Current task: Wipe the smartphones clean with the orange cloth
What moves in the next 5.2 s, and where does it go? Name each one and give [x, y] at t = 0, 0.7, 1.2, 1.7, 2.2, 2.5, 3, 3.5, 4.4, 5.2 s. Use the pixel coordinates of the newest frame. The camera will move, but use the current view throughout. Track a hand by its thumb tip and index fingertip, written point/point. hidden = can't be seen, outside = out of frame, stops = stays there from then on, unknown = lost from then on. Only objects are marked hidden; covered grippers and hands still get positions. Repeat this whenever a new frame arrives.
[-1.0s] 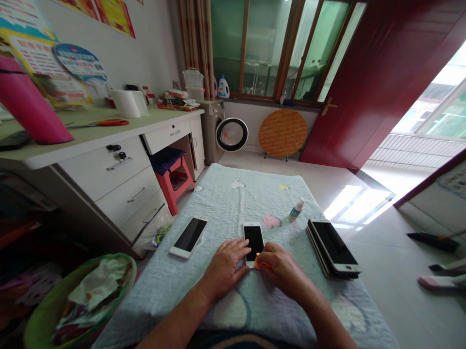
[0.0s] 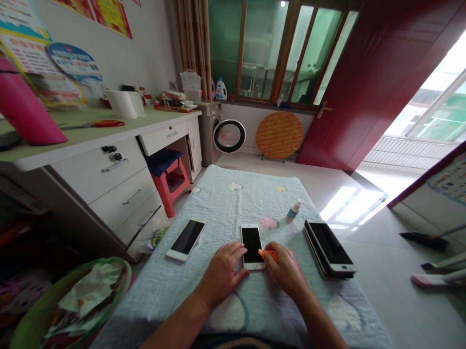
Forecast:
white smartphone with rose-gold back: [252, 246] [252, 246] [248, 242] [246, 239] [245, 239] [248, 242] [251, 248] stops
small orange cloth: [267, 255] [267, 264] [263, 260] [254, 247] [255, 222] [259, 245] [268, 244] [260, 227] [253, 219] [251, 222]
left hand: [246, 271]/[249, 251] [251, 270]/[249, 252] [254, 267]/[249, 254] [243, 260]/[244, 260] [243, 260]/[243, 259] [245, 265]/[245, 259] [253, 273]/[247, 260] [252, 274]/[248, 257] [249, 273]/[249, 260] [250, 270]/[251, 261]
right hand: [263, 251]/[264, 258] [262, 250]/[263, 256] [256, 251]/[256, 253] [249, 241]/[246, 242] [250, 217]/[247, 218] [254, 240]/[250, 241] [264, 241]/[262, 242] [263, 226]/[260, 231] [254, 219]/[250, 216] [254, 222]/[248, 222]

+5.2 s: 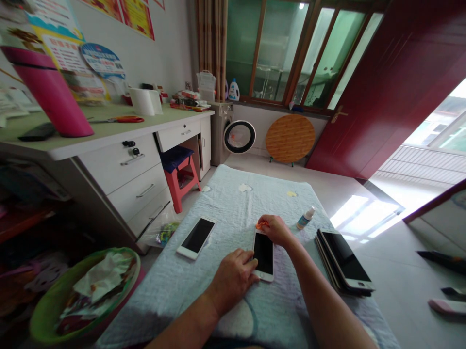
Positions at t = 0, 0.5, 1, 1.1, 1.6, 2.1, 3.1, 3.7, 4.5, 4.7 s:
small orange cloth: [261, 226] [266, 228] [262, 227] [259, 226] [265, 227] [264, 228] [266, 224] [252, 233] [252, 229] [251, 228]
left hand: [259, 276]/[260, 266] [258, 279]/[261, 266] [258, 277]/[261, 266] [257, 278]/[261, 265] [257, 278]/[260, 265] [257, 278]/[261, 266] [257, 276]/[260, 269] [260, 278]/[260, 282] stops
right hand: [264, 226]/[257, 226] [269, 230]/[262, 231] [264, 228]/[260, 230] [261, 227]/[257, 229] [267, 228]/[262, 230] [268, 228]/[262, 230] [272, 228]/[264, 227] [256, 233]/[249, 236] [258, 228]/[250, 233] [258, 229]/[249, 234]

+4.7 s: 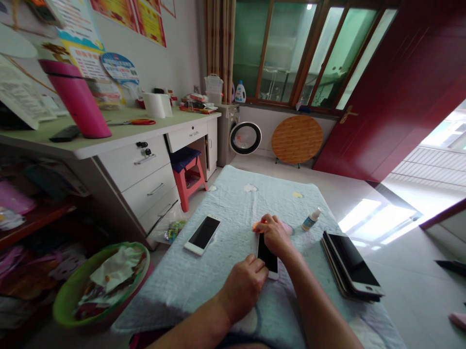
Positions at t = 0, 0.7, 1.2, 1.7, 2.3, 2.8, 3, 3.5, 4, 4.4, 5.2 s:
small orange cloth: [256, 228] [253, 251] [262, 230] [257, 246] [275, 227] [276, 241] [277, 259] [282, 264] [260, 268] [274, 268] [272, 270]
left hand: [265, 276]/[265, 281] [262, 274]/[262, 284] [264, 274]/[263, 280] [264, 274]/[264, 282] [262, 275]/[263, 283] [269, 271]/[266, 258] [268, 272]/[266, 258] [256, 259]/[267, 254] [254, 259]/[266, 255] [249, 261]/[266, 255] [253, 260]/[266, 255]
right hand: [263, 229]/[254, 233] [259, 252]/[253, 262] [267, 232]/[259, 236] [262, 248]/[255, 255] [276, 228]/[271, 225] [280, 247]/[271, 245] [283, 267]/[272, 268] [286, 274]/[272, 269] [260, 284]/[251, 280] [279, 283]/[265, 272] [276, 283]/[270, 291]

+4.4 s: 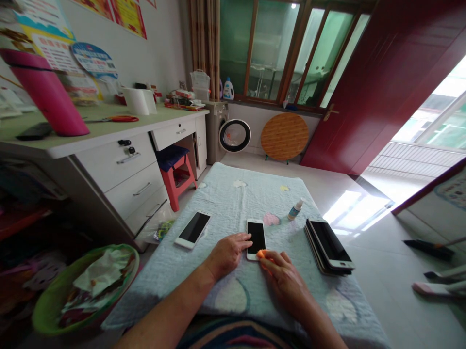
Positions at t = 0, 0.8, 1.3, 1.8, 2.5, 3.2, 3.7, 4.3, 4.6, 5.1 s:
small orange cloth: [261, 254] [259, 256] [261, 258] [247, 257] [261, 257] [251, 256] [265, 244] [249, 254] [267, 254] [260, 244]
left hand: [238, 251]/[255, 244] [242, 250]/[254, 244] [242, 250]/[255, 244] [248, 250]/[256, 245] [246, 250]/[256, 245] [247, 250]/[256, 245] [244, 251]/[254, 238] [244, 250]/[254, 242] [245, 251]/[253, 244] [254, 260]/[254, 245]
right hand: [266, 267]/[253, 258] [262, 267]/[257, 274] [264, 259]/[265, 265] [253, 257]/[250, 259] [268, 258]/[263, 262] [259, 258]/[254, 259] [269, 243]/[266, 246] [252, 258]/[247, 265] [273, 258]/[268, 263] [265, 245]/[259, 251]

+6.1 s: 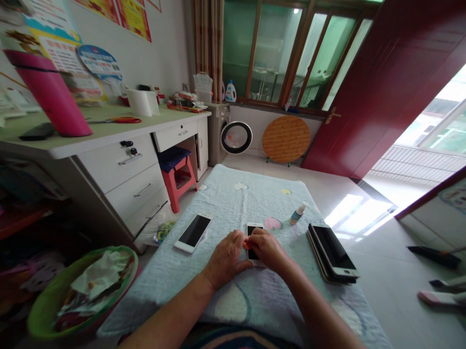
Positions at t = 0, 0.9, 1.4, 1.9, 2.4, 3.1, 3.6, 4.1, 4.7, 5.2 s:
small orange cloth: [247, 243] [255, 226] [245, 231] [260, 223] [269, 228] [247, 222] [265, 224] [275, 251] [276, 253] [270, 253]
left hand: [258, 264]/[251, 244] [255, 264]/[255, 255] [256, 264]/[257, 256] [254, 265]/[255, 256] [253, 264]/[255, 255] [253, 267]/[256, 254] [254, 266]/[256, 256] [254, 267]/[253, 255] [261, 271]/[253, 252] [255, 264]/[251, 257]
right hand: [250, 242]/[246, 250] [261, 226]/[255, 229] [251, 230]/[245, 233] [265, 223]/[261, 227] [270, 225]/[266, 228] [251, 221]/[248, 224] [268, 225]/[264, 228] [274, 245]/[269, 247] [272, 240]/[270, 239] [264, 238]/[263, 242]

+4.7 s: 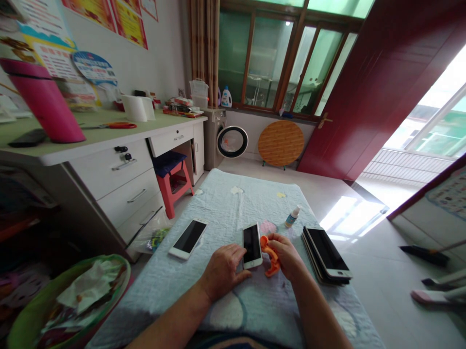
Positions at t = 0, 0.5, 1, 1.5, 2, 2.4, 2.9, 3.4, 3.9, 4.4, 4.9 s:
white smartphone with rose-gold back: [252, 245] [250, 244] [251, 248] [251, 248] [240, 236] [246, 247] [248, 248] stops
small orange cloth: [271, 257] [266, 257] [252, 254] [261, 230] [266, 232] [264, 232] [259, 242] [252, 240] [253, 236] [244, 255] [254, 239]
left hand: [256, 275]/[249, 256] [251, 269]/[247, 261] [248, 266]/[250, 260] [247, 268]/[247, 265] [237, 252]/[237, 258] [246, 253]/[246, 253] [251, 270]/[253, 261] [252, 283]/[250, 272] [253, 279]/[243, 249] [254, 268]/[243, 251] [252, 269]/[244, 252]
right hand: [267, 244]/[265, 243] [260, 242]/[259, 245] [253, 249]/[249, 253] [264, 229]/[261, 234] [269, 229]/[264, 228] [268, 230]/[264, 231] [258, 236]/[256, 236] [254, 242]/[248, 240] [253, 236]/[249, 237] [249, 256]/[244, 264] [255, 236]/[251, 238]

